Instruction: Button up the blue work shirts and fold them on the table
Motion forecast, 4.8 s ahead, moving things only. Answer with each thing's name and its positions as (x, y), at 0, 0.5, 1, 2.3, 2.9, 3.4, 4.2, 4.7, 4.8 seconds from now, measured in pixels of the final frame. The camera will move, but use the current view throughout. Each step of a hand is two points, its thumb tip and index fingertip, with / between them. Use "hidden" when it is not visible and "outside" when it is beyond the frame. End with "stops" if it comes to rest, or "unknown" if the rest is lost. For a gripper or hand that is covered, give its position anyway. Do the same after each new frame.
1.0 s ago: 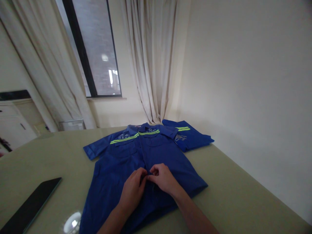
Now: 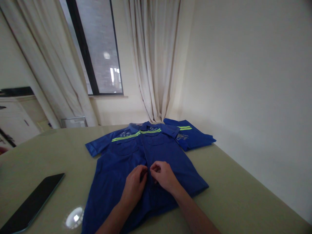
blue work shirt with reflective stripes: (146, 164) (146, 164) (146, 165) (148, 171) (148, 173) stops
left hand: (145, 173)/(149, 172) (147, 168)/(146, 167) (148, 173)/(151, 175) (140, 171)/(145, 166) (145, 168)/(146, 168) (145, 167)/(147, 167) (143, 165)/(145, 165) (145, 164)/(147, 164) (146, 163)/(147, 165)
right hand: (151, 170)/(150, 172) (150, 170)/(148, 171) (152, 168)/(150, 170) (154, 165)/(152, 165) (149, 165)/(149, 164) (149, 163)/(148, 164) (149, 166)/(146, 164) (149, 163)/(146, 163) (148, 166)/(147, 164)

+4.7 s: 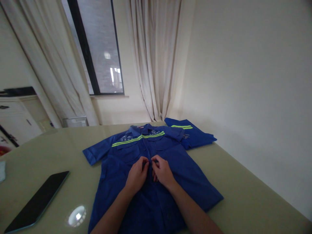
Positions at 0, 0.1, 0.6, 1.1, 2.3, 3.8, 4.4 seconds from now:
blue work shirt with reflective stripes: (150, 172) (150, 172) (150, 172) (149, 173) (151, 180) (151, 187) (151, 187)
left hand: (147, 162)/(149, 163) (149, 161)/(149, 163) (148, 163)/(148, 164) (147, 163)/(147, 159) (146, 178)/(147, 163) (145, 166)/(148, 167) (144, 167)/(148, 167)
right hand: (152, 162)/(149, 161) (151, 164)/(149, 162) (150, 164)/(148, 163) (150, 165)/(149, 165) (152, 163)/(153, 166) (150, 167)/(149, 168) (153, 166)/(148, 169)

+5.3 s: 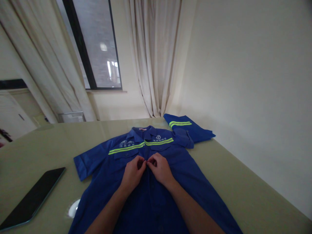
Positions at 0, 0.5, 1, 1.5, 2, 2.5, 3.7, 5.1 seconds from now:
blue work shirt with reflective stripes: (150, 183) (150, 183) (152, 190) (151, 186) (149, 188) stops
left hand: (146, 161)/(146, 163) (145, 162)/(147, 163) (146, 177)/(151, 166) (145, 155)/(147, 155) (143, 155)/(145, 155) (144, 158)/(147, 155) (143, 156)/(146, 155) (146, 157)/(149, 158)
right hand: (149, 163)/(148, 163) (151, 160)/(148, 161) (147, 156)/(150, 156) (151, 155)/(150, 154) (148, 156)/(145, 160) (147, 158)/(146, 157) (149, 156)/(147, 154) (151, 154)/(149, 157)

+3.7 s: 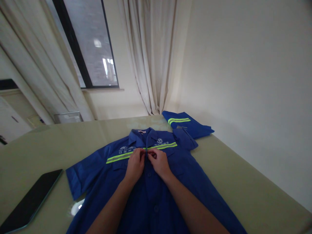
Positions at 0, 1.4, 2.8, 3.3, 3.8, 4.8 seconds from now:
blue work shirt with reflective stripes: (150, 187) (150, 188) (151, 187) (150, 183) (149, 178) (150, 179)
left hand: (143, 154)/(146, 153) (146, 156)/(148, 156) (149, 168)/(147, 155) (148, 165)/(148, 154) (122, 159)/(124, 153) (125, 166)/(122, 155)
right hand: (149, 154)/(146, 153) (150, 152)/(148, 155) (174, 139)/(179, 134) (175, 134)/(174, 133) (164, 146)/(170, 139) (158, 150)/(161, 141)

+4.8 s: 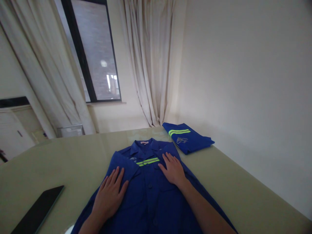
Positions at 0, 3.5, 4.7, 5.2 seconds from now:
blue work shirt with reflective stripes: (152, 196) (148, 205) (145, 199) (172, 185)
left hand: (126, 182)/(123, 169) (79, 218)/(79, 213) unknown
right hand: (160, 163)/(163, 154) (196, 175)/(194, 169) (127, 222)/(129, 190) unknown

